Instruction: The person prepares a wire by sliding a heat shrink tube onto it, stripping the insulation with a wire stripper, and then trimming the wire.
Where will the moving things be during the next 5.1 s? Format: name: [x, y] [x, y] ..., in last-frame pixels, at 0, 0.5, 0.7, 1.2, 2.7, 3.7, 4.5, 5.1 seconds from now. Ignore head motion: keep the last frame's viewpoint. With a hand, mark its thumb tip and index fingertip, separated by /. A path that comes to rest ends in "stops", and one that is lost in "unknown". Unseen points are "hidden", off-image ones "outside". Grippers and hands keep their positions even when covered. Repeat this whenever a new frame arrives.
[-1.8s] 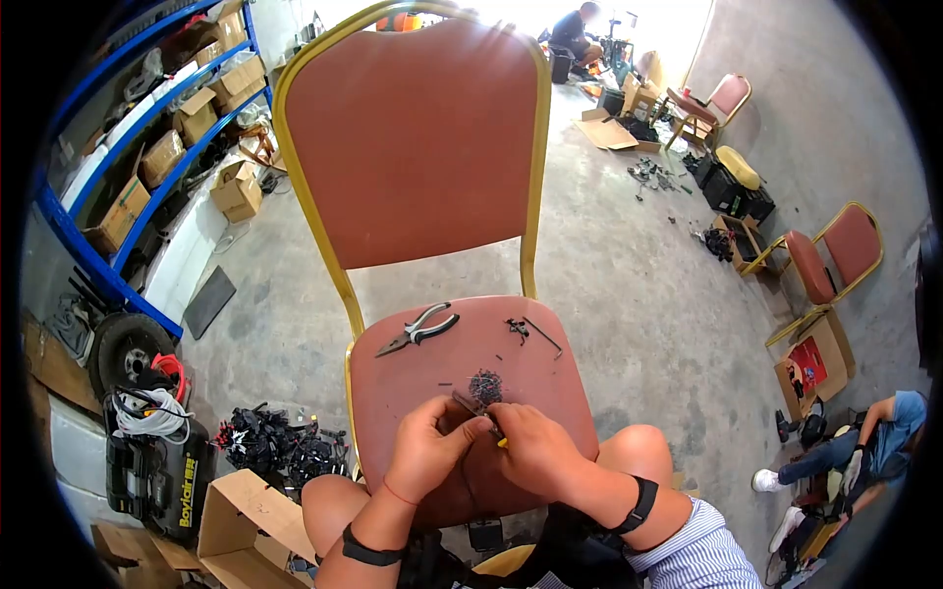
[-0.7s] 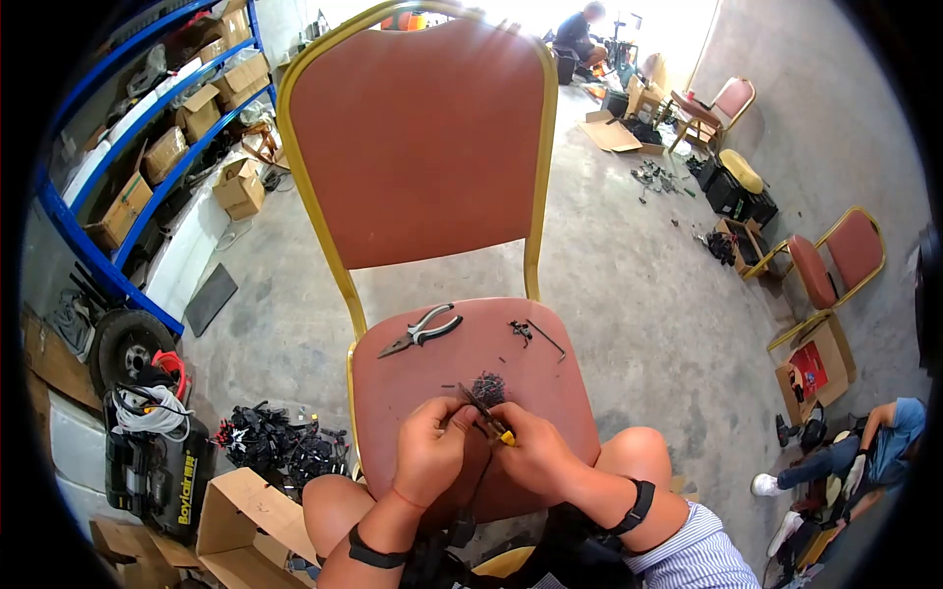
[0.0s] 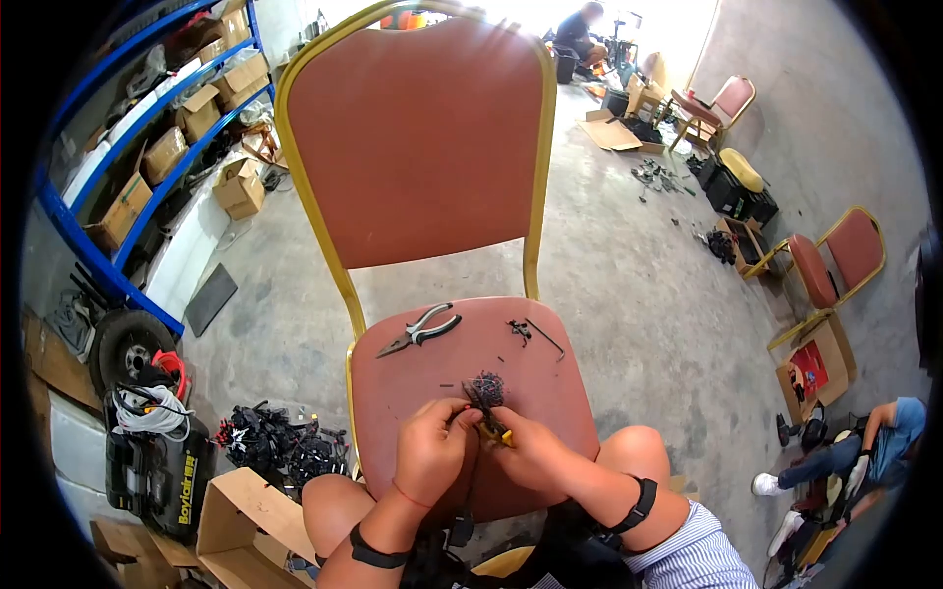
yellow-handled wire stripper: [497, 427] [504, 419] [523, 399] [525, 397] [532, 400] [537, 397] [536, 414] [539, 408]
black cable with red tip and black module: [474, 468] [478, 462] [484, 459] [476, 476] [498, 468] [493, 464] [475, 473] [473, 476]
left hand: [472, 414]/[469, 407] [473, 408]/[468, 402] [485, 416]/[481, 408] [499, 433]/[480, 418] [490, 418]/[491, 412] [491, 426]/[490, 417] [489, 430]/[495, 429] [500, 432]/[493, 421]
right hand: [490, 443]/[487, 413] [490, 435]/[486, 410] [495, 415]/[497, 390] [500, 418]/[501, 395] [500, 416]/[507, 396] [508, 418]/[511, 394] stops

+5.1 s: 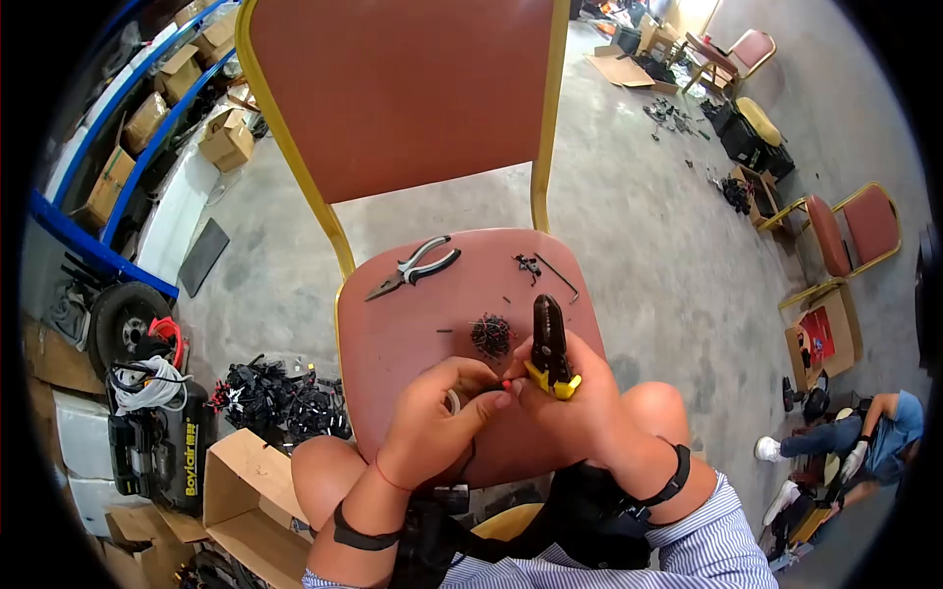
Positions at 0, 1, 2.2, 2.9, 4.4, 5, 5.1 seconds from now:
yellow-handled wire stripper: [553, 364] [554, 368] [548, 363] [547, 380] [562, 311] [542, 338] [541, 339]
black cable with red tip and black module: [473, 446] [496, 394] [494, 392] [492, 406] [443, 409] [459, 429] [471, 428]
left hand: [505, 394]/[498, 379] [502, 396]/[502, 391] [503, 392]/[500, 386] [497, 411]/[499, 405] [466, 356]/[472, 353] [472, 365]/[466, 354] [470, 362]/[462, 352]
right hand: [512, 382]/[516, 354] [516, 386]/[523, 358] [517, 386]/[516, 354] [517, 398]/[520, 368] [544, 324]/[544, 313] [549, 360]/[536, 329] [548, 363]/[532, 331]

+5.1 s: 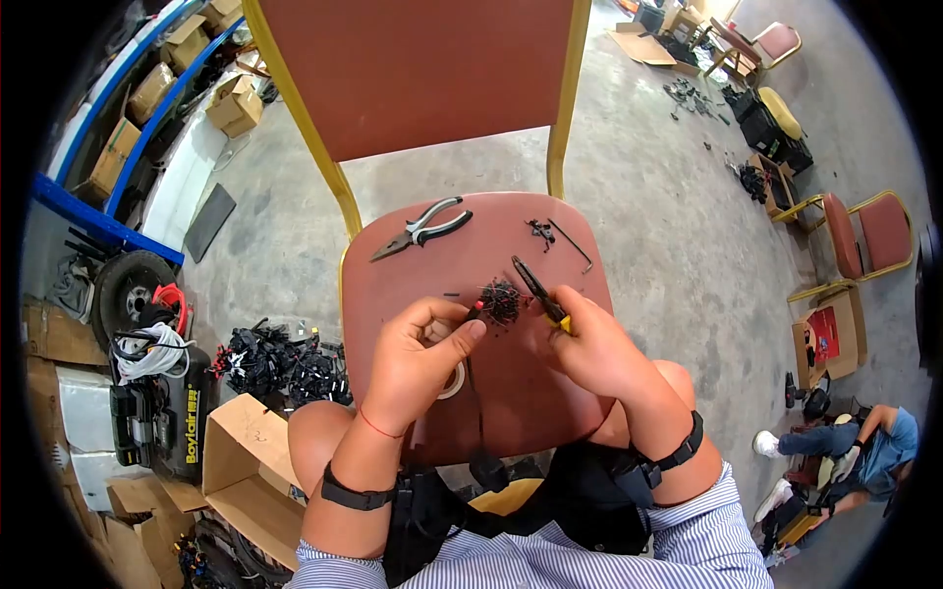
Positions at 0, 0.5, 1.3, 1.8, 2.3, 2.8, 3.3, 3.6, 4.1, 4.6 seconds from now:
yellow-handled wire stripper: [553, 308] [533, 323] [527, 331] [529, 332] [529, 337] [532, 342] [533, 348] [536, 353] [536, 342] [536, 337]
black cable with red tip and black module: [476, 398] [480, 384] [476, 394] [476, 391] [473, 388] [484, 372] [505, 373] [502, 382] [487, 376] [472, 398]
left hand: [478, 328]/[470, 317] [474, 320]/[453, 322] [461, 334]/[457, 325] [465, 333]/[461, 327] [465, 328]/[463, 324] [483, 338]/[473, 328] [482, 344]/[476, 334] [481, 347]/[483, 339] [480, 334]/[469, 321] [484, 340]/[470, 330]
right hand: [559, 334]/[544, 299] [553, 343]/[525, 302] [555, 355]/[532, 309] [557, 357]/[536, 313] [552, 354]/[534, 324] [539, 361]/[539, 325] [549, 359]/[534, 327] [549, 362]/[533, 330] [550, 356]/[526, 326] [555, 355]/[535, 309]

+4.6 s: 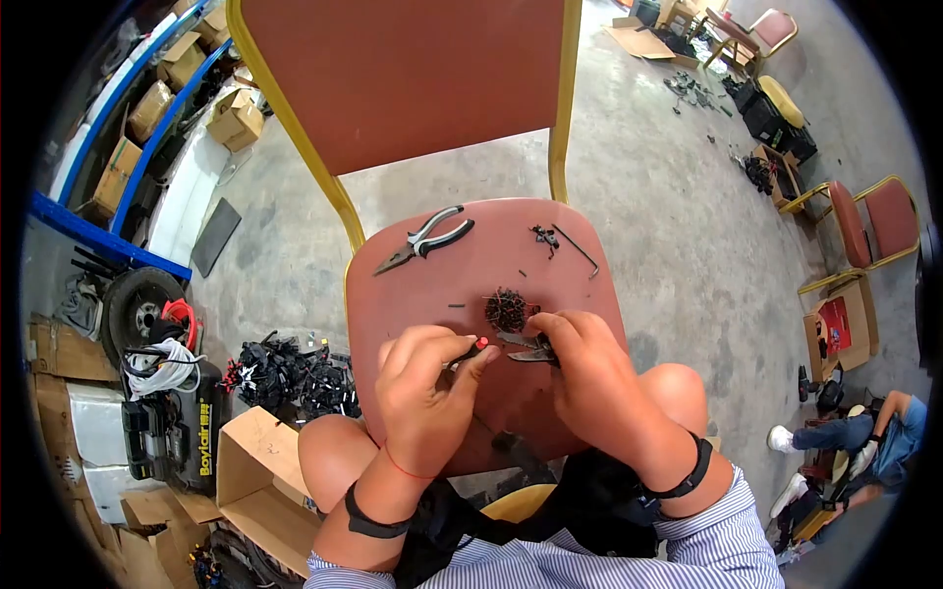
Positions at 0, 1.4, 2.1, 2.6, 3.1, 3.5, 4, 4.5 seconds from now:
yellow-handled wire stripper: [541, 349] [534, 365] [536, 371] [542, 360] [540, 363] [536, 361] [537, 364] [535, 374]
right hand: [560, 367]/[538, 321] [547, 386]/[547, 362] [546, 384]/[541, 366] [542, 378]/[528, 366] [540, 383]/[523, 361] [547, 376]/[535, 351] [553, 381]/[538, 357] [531, 388]/[546, 377]

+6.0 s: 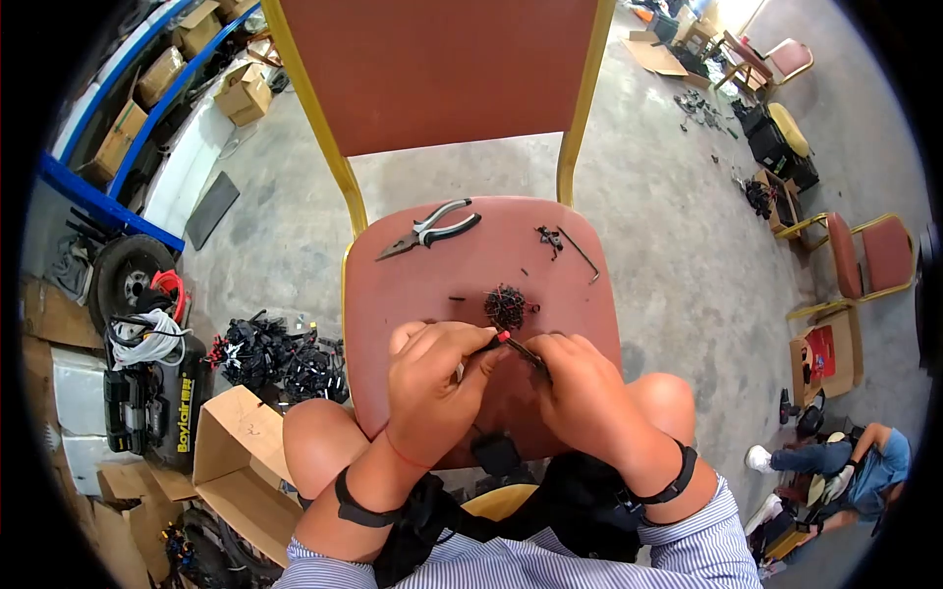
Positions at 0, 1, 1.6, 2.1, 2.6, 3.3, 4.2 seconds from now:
yellow-handled wire stripper: [535, 361] [537, 362] [536, 363] [534, 368] [533, 371] [531, 378] [536, 337]
black cable with red tip and black module: [471, 418] [473, 419] [472, 418] [470, 414] [472, 416] [471, 411] [464, 380]
left hand: [495, 353]/[488, 338] [499, 352]/[488, 335] [493, 350]/[486, 335] [494, 353]/[491, 336] [482, 352]/[481, 341] [474, 341]/[491, 349] [460, 331]/[453, 306]
right hand: [539, 374]/[530, 351] [541, 375]/[533, 353] [538, 374]/[529, 355] [541, 379]/[532, 362] [544, 385]/[534, 359] [543, 387]/[527, 363] [511, 368]/[485, 353]

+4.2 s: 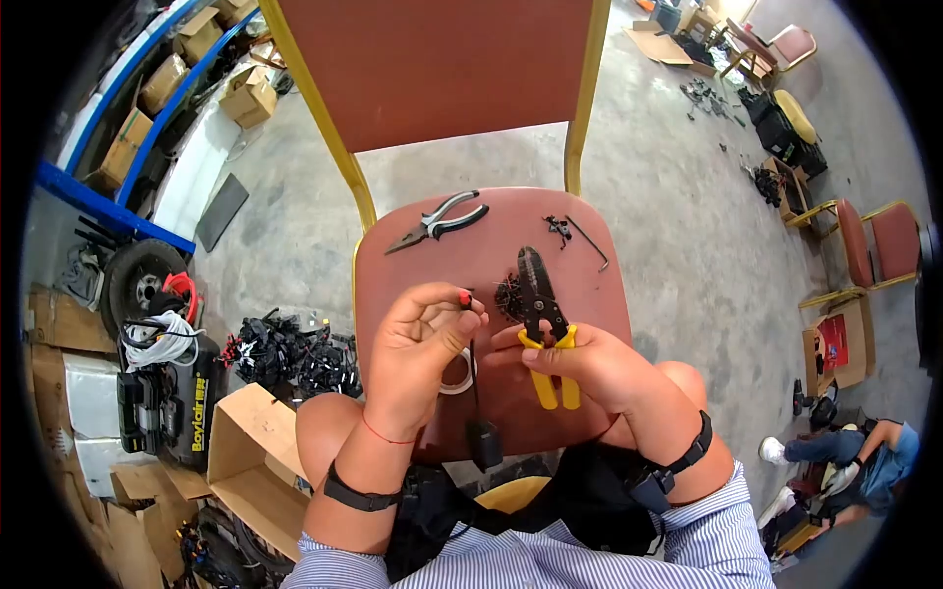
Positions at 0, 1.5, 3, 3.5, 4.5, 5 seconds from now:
yellow-handled wire stripper: [545, 324] [526, 352] [534, 335] stops
black cable with red tip and black module: [473, 368] [486, 399] [513, 375] [508, 371] [500, 368] [495, 364]
left hand: [468, 319]/[461, 294] [497, 337]/[496, 331] [483, 334]/[468, 305] stops
right hand: [520, 355]/[495, 341] [535, 392]/[512, 366] [566, 351]/[560, 291] [557, 354]/[554, 301] [543, 361]/[541, 303] [545, 356]/[544, 305]

